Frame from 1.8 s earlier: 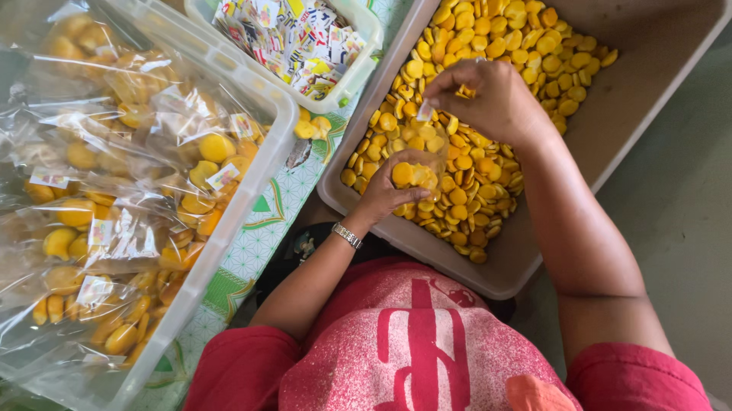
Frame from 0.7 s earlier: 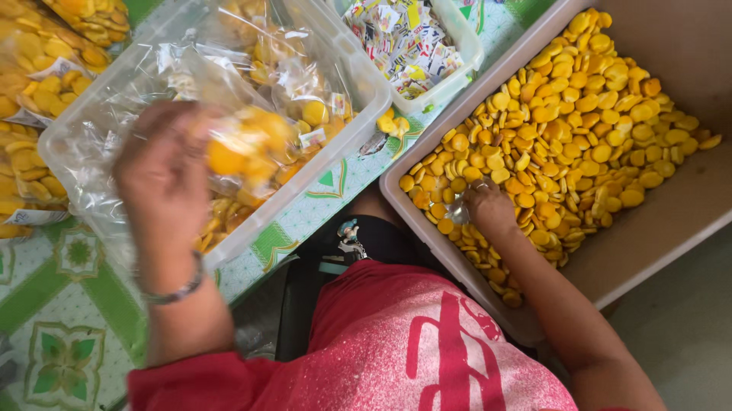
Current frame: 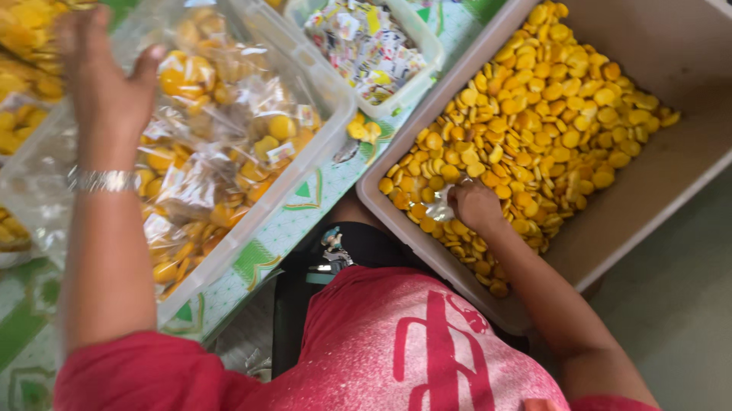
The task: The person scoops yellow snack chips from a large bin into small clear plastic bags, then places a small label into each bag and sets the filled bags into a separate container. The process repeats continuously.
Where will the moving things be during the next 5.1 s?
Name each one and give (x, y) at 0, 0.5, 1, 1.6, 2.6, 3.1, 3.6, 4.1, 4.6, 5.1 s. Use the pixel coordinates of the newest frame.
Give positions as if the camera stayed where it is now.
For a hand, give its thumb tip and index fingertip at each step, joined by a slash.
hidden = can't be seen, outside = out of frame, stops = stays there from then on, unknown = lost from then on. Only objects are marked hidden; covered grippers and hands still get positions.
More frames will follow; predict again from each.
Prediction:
clear plastic snack bag: (440, 205) (468, 178) (478, 190) (469, 196) (468, 200) (468, 197) (481, 178) (471, 195) stops
handful of yellow chips: hidden hidden hidden hidden (572, 145) (559, 175) (492, 210) hidden hidden hidden
left hand: (145, 53)/(103, 17) (459, 201)/(453, 179) (468, 205)/(461, 202) (442, 203)/(455, 190) (447, 204)/(452, 200) (438, 201)/(451, 191) (449, 200)/(471, 173) (446, 205)/(465, 181) (443, 213)/(464, 186) (446, 212)/(467, 188)
right hand: (453, 202)/(453, 203) (483, 189)/(486, 192) (467, 205)/(468, 201) (526, 147)/(525, 147) (610, 133)/(587, 118) (583, 158)/(566, 145) (516, 187)/(483, 182) (525, 180)/(508, 178) (510, 145)/(526, 136) (598, 136)/(575, 126)

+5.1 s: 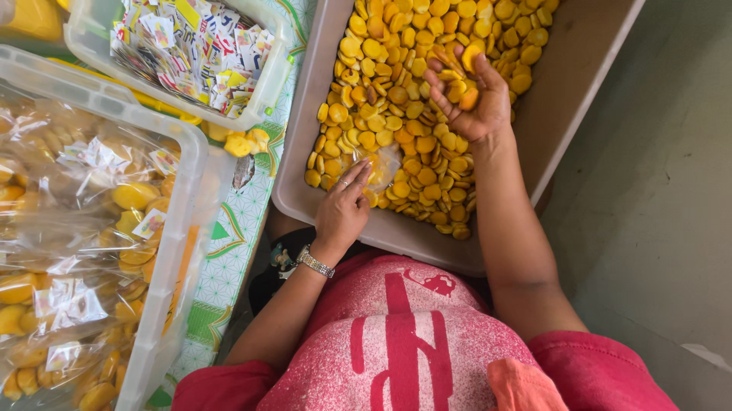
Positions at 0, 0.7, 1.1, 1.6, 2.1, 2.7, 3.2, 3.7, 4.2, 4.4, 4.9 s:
clear plastic snack bag: (379, 168) (380, 167) (380, 166) (372, 174) (374, 173) (367, 170) (378, 163) (376, 161) (372, 163) (373, 158) (370, 154)
small paper label: hidden hidden hidden hidden hidden hidden hidden hidden hidden (246, 55) (360, 89)
handful of yellow chips: (460, 79) (457, 90) (445, 103) (398, 175) hidden hidden hidden hidden hidden hidden hidden
left hand: (361, 195)/(369, 164) (360, 194)/(370, 163) (359, 195)/(369, 164) (363, 189)/(364, 153) (356, 187)/(363, 151) (377, 185)/(358, 141) (373, 190)/(367, 155) (369, 188)/(367, 153) (367, 185)/(362, 152) stops
right hand: (482, 54)/(457, 50) (475, 75)/(457, 57) (471, 78)/(446, 75) (410, 148)/(382, 154) (390, 182)/(377, 163) (341, 173)/(343, 156) (277, 98)/(275, 88) (239, 66)/(239, 60) (230, 66)/(231, 60) (229, 49)/(233, 36) (359, 95)/(351, 92)

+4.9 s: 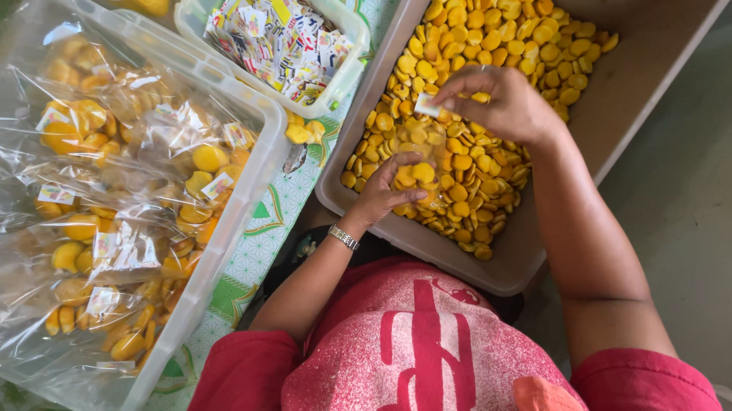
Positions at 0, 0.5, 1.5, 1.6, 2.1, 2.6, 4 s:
clear plastic snack bag: (417, 169) (402, 183) (89, 142) (104, 150) stops
clear plastic snack bag: hidden hidden (405, 191) (404, 189) (415, 195) (433, 182) (448, 176)
small paper label: (428, 105) (409, 215) (96, 142) (141, 141) stops
left hand: (423, 195)/(421, 161) (405, 208)/(406, 173) outside (21, 167)/outside (415, 238)/(409, 216) (433, 175)/(426, 170) (418, 193)/(427, 181)
right hand: (447, 106)/(439, 103) (452, 114)/(444, 121) (410, 185)/(407, 178) (410, 185)/(410, 183) (437, 188)/(439, 191) (449, 184)/(451, 179) (484, 101)/(502, 90)

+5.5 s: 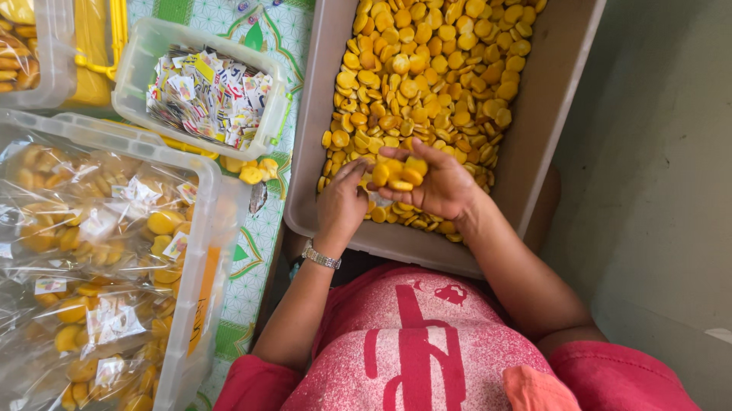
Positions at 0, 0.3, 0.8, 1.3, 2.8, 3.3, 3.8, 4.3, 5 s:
handful of yellow chips: (398, 172) (381, 179) hidden hidden hidden hidden hidden hidden hidden
handful of yellow chips: hidden hidden hidden (404, 75) (452, 97) (400, 186) hidden hidden hidden
left hand: (358, 188)/(364, 161) (365, 191)/(371, 167) (358, 203)/(364, 172) (360, 203)/(366, 175) (360, 197)/(364, 174) (368, 192)/(373, 160) (387, 204)/(369, 151) (387, 220)/(382, 174) (381, 208)/(372, 173)
right hand: (419, 137)/(384, 152) (399, 167)/(380, 166) (376, 86)/(387, 55) (395, 84)/(401, 62) (492, 61)/(453, 64) (416, 149)/(383, 164) (387, 190)/(390, 189) (361, 199)/(360, 189) (209, 57)/(191, 55)

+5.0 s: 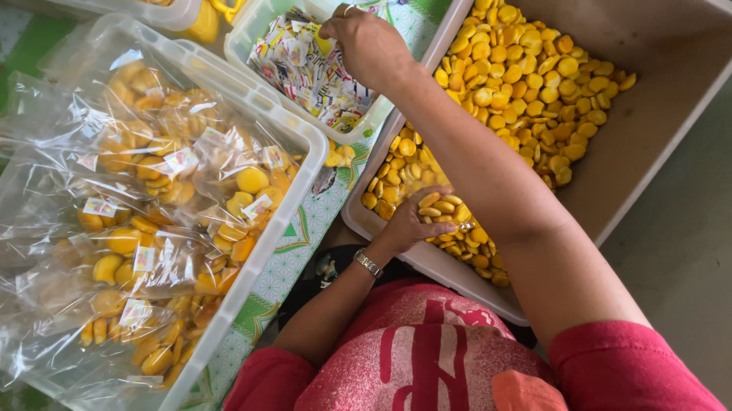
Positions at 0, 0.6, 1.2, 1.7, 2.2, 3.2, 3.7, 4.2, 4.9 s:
clear plastic snack bag: (440, 203) (442, 204) (446, 201) (442, 200) (448, 196) (424, 229) (211, 282) (107, 231) (107, 231)
clear plastic snack bag: hidden hidden hidden hidden hidden hidden (427, 209) (422, 207) (441, 190)
small paper label: hidden hidden hidden (352, 60) (459, 155) (412, 233) (234, 286) (107, 214) (107, 214)
left hand: (453, 229)/(449, 194) (452, 226)/(449, 195) (454, 224)/(450, 192) (453, 224)/(449, 192) (452, 233)/(449, 195) (409, 250)/(410, 219) (137, 304)/(141, 295) outside (437, 198)/(442, 196)
right hand: (343, 43)/(327, 36) (341, 60)/(348, 56) (360, 66)/(353, 55) (336, 72)/(336, 63) (469, 151)/(463, 144) (444, 147)/(441, 155) (432, 201)/(428, 196) (443, 200)/(442, 198) (452, 218)/(455, 217)

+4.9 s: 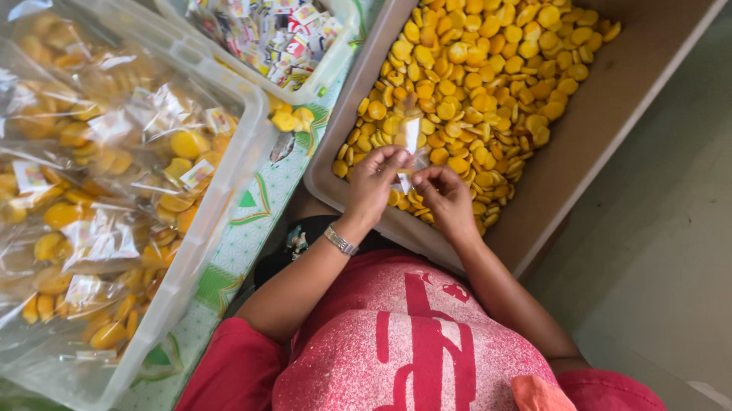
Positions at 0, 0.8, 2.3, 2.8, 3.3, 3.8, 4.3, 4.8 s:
clear plastic snack bag: (407, 148) (390, 172) (397, 175) (402, 170) (399, 178) (397, 168) stops
handful of yellow chips: hidden hidden (497, 96) (477, 121) (404, 184) hidden hidden hidden
left hand: (402, 157)/(408, 155) (369, 180)/(378, 174) (361, 184)/(370, 176) (366, 174)/(378, 159) (378, 184)/(388, 159) (383, 191)/(391, 161) stops
right hand: (418, 177)/(421, 176) (409, 172)/(408, 166) (529, 73)/(511, 68) (507, 98)/(476, 89) (432, 163)/(401, 163) (412, 101)/(429, 67) (452, 83)/(454, 82) (506, 71)/(474, 75)

